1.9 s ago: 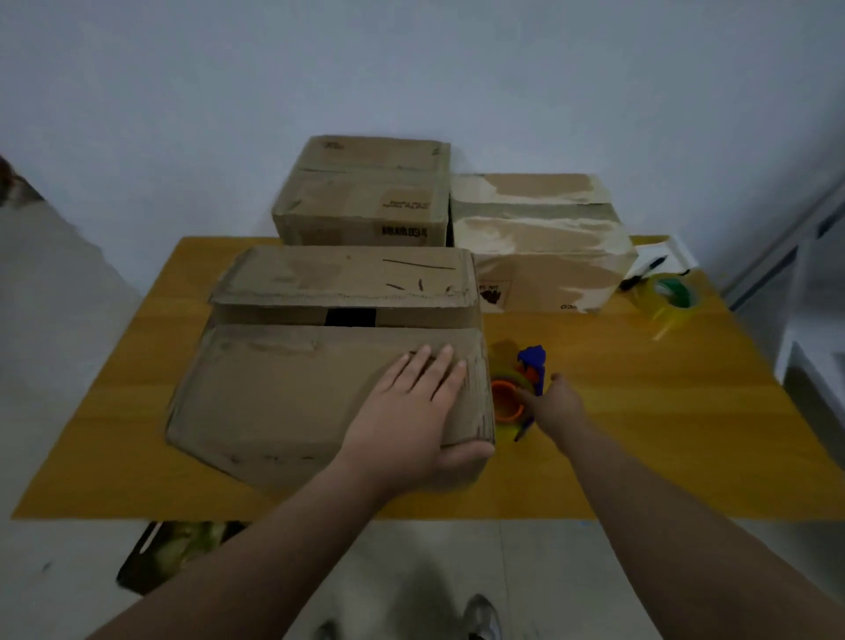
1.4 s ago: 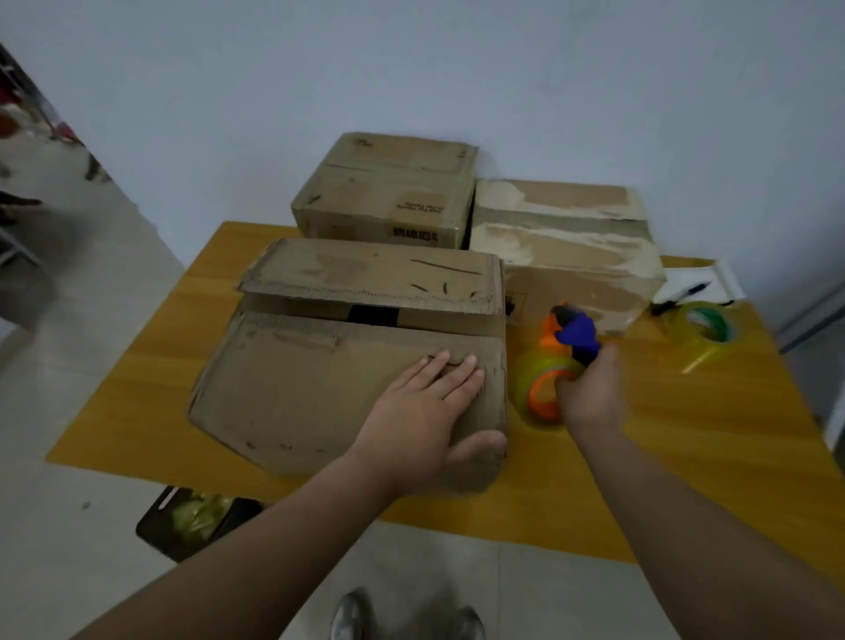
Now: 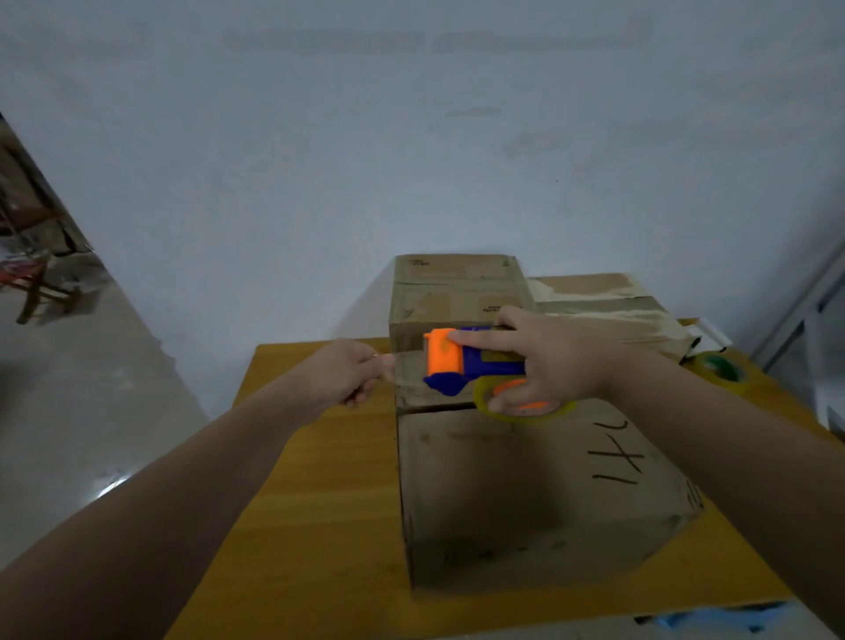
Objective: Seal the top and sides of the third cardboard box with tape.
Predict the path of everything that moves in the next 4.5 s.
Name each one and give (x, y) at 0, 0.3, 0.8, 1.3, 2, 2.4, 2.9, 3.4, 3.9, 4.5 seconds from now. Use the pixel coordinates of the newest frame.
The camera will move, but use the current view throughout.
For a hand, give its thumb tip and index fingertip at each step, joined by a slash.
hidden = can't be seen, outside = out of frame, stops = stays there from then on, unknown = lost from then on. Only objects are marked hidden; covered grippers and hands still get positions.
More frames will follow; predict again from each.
cardboard box with black handwriting: (535, 462) (535, 462) (535, 462) (535, 462) (535, 462) (519, 465) (527, 459) (517, 455) (509, 459) (496, 456)
blue and orange tape dispenser: (491, 371) (499, 389) (490, 400) (489, 402) (488, 404) (488, 402) (573, 386) (587, 398) (585, 400) (659, 381)
left hand: (388, 355)/(376, 383) (362, 382)/(357, 401) (365, 406)/(349, 411) (390, 425)/(385, 459) (379, 387)/(371, 385) (454, 455)/(415, 375) (442, 450)/(422, 384) (516, 433)/(488, 392) (467, 426)/(401, 388) (565, 440)/(512, 387)
right hand: (487, 401)/(450, 323) (473, 395)/(446, 349) (465, 404)/(434, 365) (466, 408)/(433, 374) (463, 408)/(432, 372) (467, 410)/(433, 368) (551, 403)/(515, 354) (559, 406)/(526, 370) (558, 406)/(528, 377) (636, 402)/(590, 356)

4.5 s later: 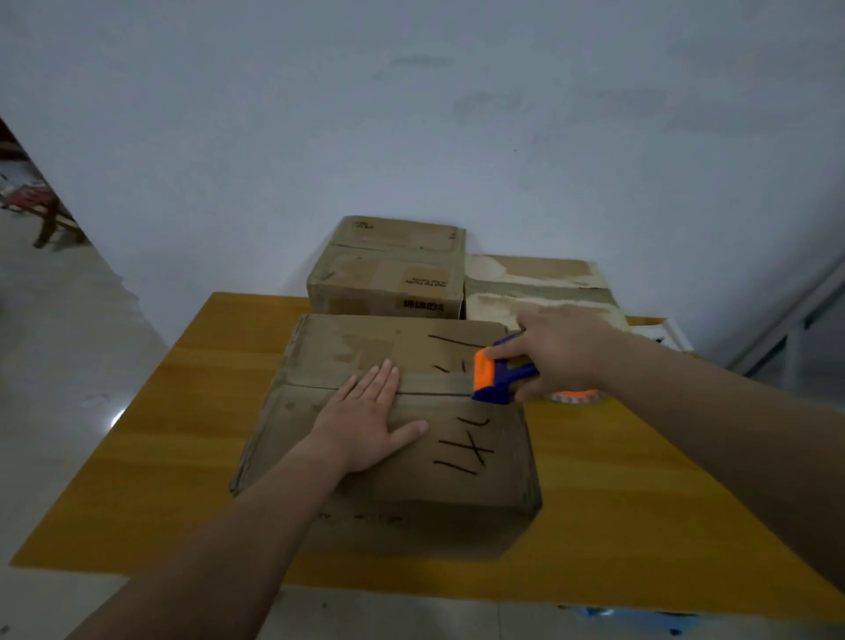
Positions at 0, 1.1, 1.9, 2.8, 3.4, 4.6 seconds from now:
cardboard box with black handwriting: (393, 429) (398, 432) (407, 435) (419, 428) stops
blue and orange tape dispenser: (528, 375) (561, 380) (595, 391) (596, 438) (582, 456) (558, 484)
left hand: (426, 422)/(400, 362) (477, 429)/(445, 362) (523, 422)/(487, 366) (522, 401)/(498, 356) (530, 402)/(495, 360) (534, 426)/(497, 362)
right hand: (502, 393)/(473, 340) (530, 393)/(497, 341) (562, 407)/(528, 355) (560, 429)/(566, 417) (573, 430)/(590, 456) (531, 418)/(534, 421)

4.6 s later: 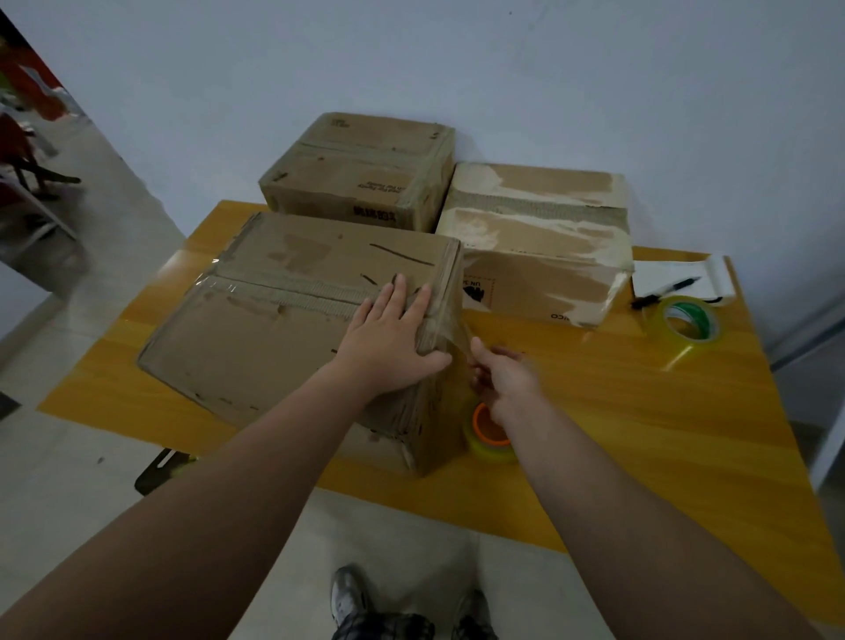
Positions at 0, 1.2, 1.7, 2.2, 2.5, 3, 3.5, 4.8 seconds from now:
cardboard box with black handwriting: (313, 333) (310, 352) (331, 362) (228, 378) (193, 376) (177, 335) (301, 351) (300, 351)
blue and orange tape dispenser: (490, 425) (490, 425) (490, 425) (490, 425) (490, 425) (490, 425) (490, 425) (509, 384)
left hand: (451, 351)/(426, 277) (418, 360)/(424, 315) (229, 296)/(227, 265) (225, 513)/(256, 377) (153, 482)/(185, 381) (147, 416)/(154, 345) (280, 432)/(293, 360) (405, 302)/(453, 355)
right hand: (467, 344)/(483, 350) (440, 285)/(458, 262) (415, 320)/(440, 290) (311, 374)/(355, 366) (242, 400)/(268, 387) (206, 397)/(226, 362) (347, 429)/(351, 433) (522, 415)/(547, 362)

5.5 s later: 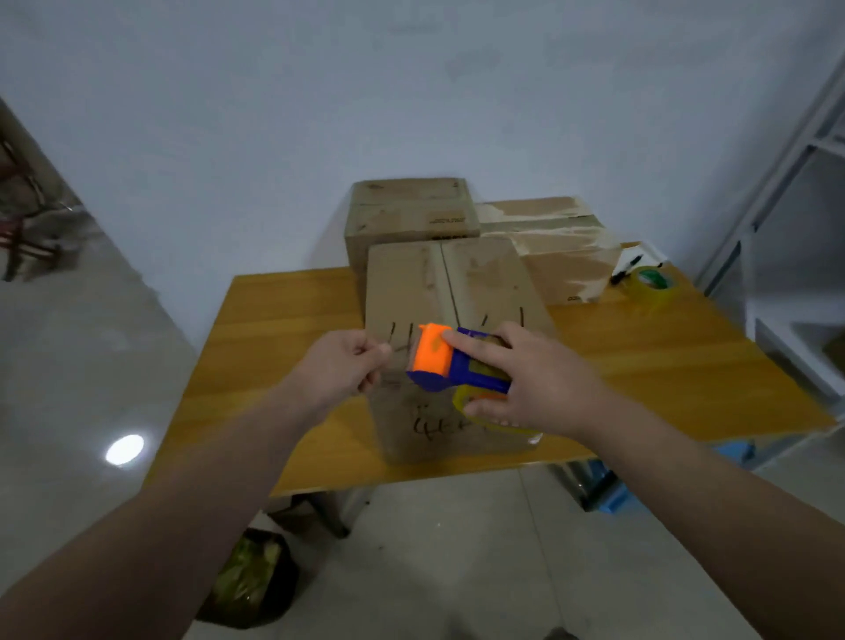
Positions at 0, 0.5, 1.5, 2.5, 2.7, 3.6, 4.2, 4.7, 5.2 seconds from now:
blue and orange tape dispenser: (469, 372) (448, 373) (440, 373) (441, 376) (440, 375) (442, 375) (541, 365) stops
left hand: (384, 344)/(377, 367) (328, 375)/(317, 406) (358, 400)/(364, 433) (353, 397)/(368, 409) (363, 404)/(365, 346) (400, 402)/(395, 352) (406, 406)/(388, 351) (484, 409)/(474, 347) (491, 413)/(478, 351)
right hand: (461, 406)/(445, 324) (443, 383)/(411, 337) (434, 381)/(405, 349) (435, 381)/(405, 350) (434, 380)/(403, 347) (431, 385)/(407, 350) (527, 383)/(493, 338) (523, 376)/(497, 347) (529, 388)/(503, 344)

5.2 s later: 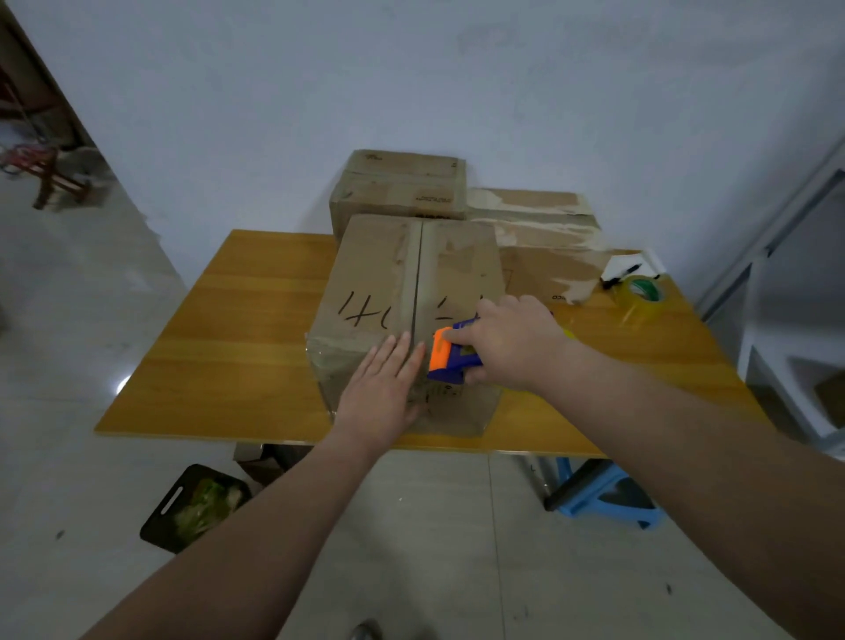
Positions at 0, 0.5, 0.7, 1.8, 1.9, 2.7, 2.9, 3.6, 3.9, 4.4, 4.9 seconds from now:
blue and orange tape dispenser: (469, 352) (552, 352) (547, 360) (581, 358) (636, 362) (588, 402) (626, 414) (542, 412) (550, 413) stops
left hand: (423, 392)/(420, 330) (415, 382)/(422, 328) (417, 382)/(423, 327) (478, 386)/(486, 331) (480, 383)/(487, 331) (511, 380)/(497, 344) (507, 381)/(488, 346) (528, 381)/(489, 349) (529, 381)/(491, 351) (505, 389)/(495, 338) (463, 387)/(468, 330)
right hand: (455, 371)/(442, 326) (545, 369)/(513, 317) (537, 370)/(507, 327) (573, 380)/(540, 323) (625, 379)/(589, 327) (574, 393)/(570, 384) (591, 416)/(597, 415) (557, 389)/(569, 415) (566, 373)/(571, 374) (535, 386)/(546, 382) (502, 384)/(511, 384)

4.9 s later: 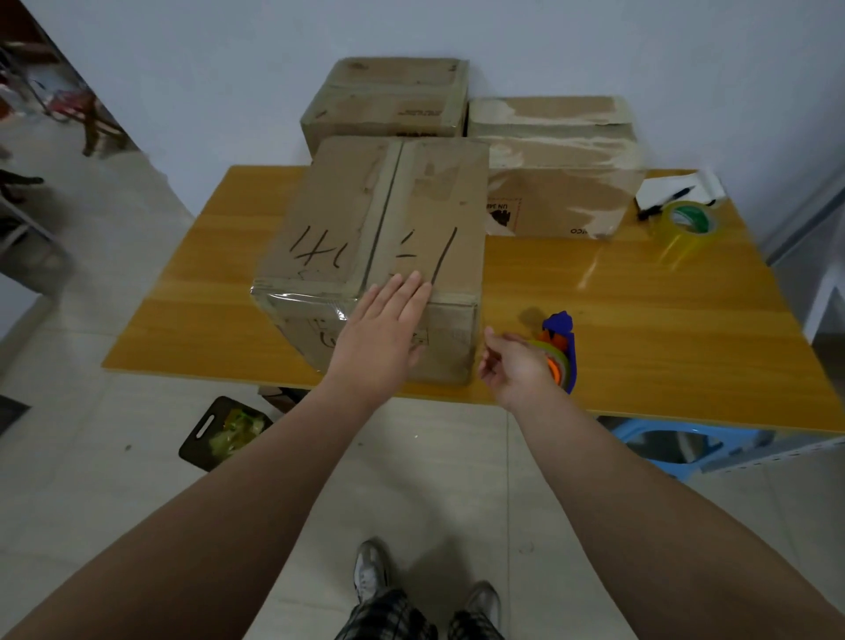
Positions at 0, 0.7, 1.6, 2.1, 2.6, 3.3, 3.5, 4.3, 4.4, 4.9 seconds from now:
left hand: (422, 335)/(426, 270) (427, 336)/(428, 267) (423, 336)/(427, 267) (420, 336)/(430, 269) (417, 334)/(427, 271) (334, 296)/(353, 257) (265, 293)/(279, 252) (277, 284)/(300, 246) (279, 294)/(298, 246) (287, 288)/(301, 248)
right hand: (479, 332)/(495, 331) (475, 335)/(475, 340) (462, 343)/(457, 260) (452, 325)/(451, 269) (461, 334)/(484, 353) (454, 313)/(439, 261) (455, 314)/(440, 264) (280, 279)/(312, 242) (280, 291)/(317, 248) (297, 293)/(335, 246)

